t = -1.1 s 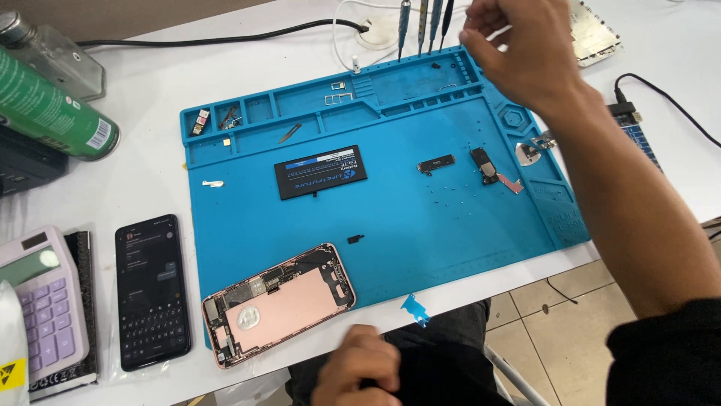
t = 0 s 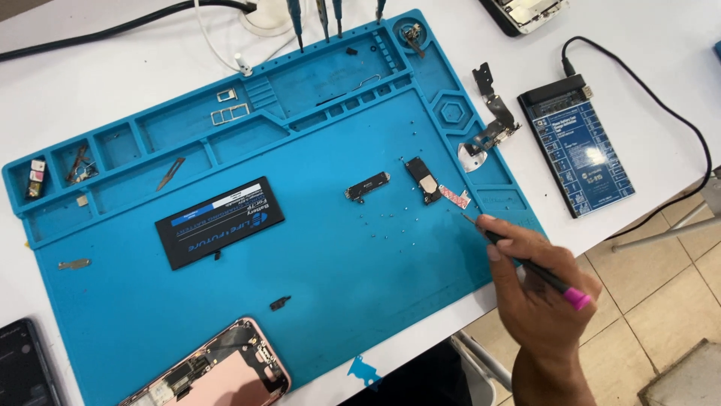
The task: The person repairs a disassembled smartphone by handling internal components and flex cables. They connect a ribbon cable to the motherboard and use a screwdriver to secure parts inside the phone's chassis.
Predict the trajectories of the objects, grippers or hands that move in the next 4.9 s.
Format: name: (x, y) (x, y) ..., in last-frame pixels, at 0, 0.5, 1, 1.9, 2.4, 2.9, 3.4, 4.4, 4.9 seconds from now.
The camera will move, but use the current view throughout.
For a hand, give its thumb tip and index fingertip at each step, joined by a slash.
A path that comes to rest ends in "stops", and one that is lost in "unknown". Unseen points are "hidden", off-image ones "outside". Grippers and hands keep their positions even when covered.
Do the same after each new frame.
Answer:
black precision screwdriver with magenta cap: (530, 264) (507, 265) (501, 299) (407, 364) (400, 371) (406, 343) (238, 374) (241, 335) (197, 358)
right hand: (489, 252)/(502, 245) (471, 252)/(479, 247) (470, 299)/(480, 286) (380, 373)/(391, 352) (373, 384)/(380, 362) (382, 354)/(456, 262) (252, 352)/(263, 375) (255, 335)/(257, 331) (229, 360)/(182, 371)

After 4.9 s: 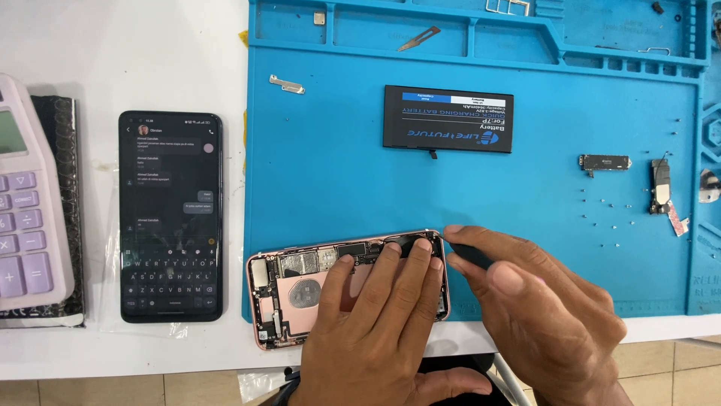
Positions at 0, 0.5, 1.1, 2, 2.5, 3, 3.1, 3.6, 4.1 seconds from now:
black precision screwdriver with magenta cap: (475, 256) (532, 243) (540, 237) (534, 284) (535, 286) (525, 258) (518, 256) (509, 251) (496, 249)
left hand: (495, 391)/(440, 266) (492, 385)/(440, 265) (421, 308)/(408, 291) (418, 321)/(409, 315) (419, 318)/(409, 311) (487, 349)/(432, 255) stops
right hand: (449, 269)/(494, 266) (492, 246)/(606, 259) (490, 242)/(608, 196) (485, 293)/(606, 254) (488, 289)/(613, 272) (484, 261)/(590, 262) (479, 262)/(583, 251) (473, 258)/(565, 246) (479, 265)/(541, 237)

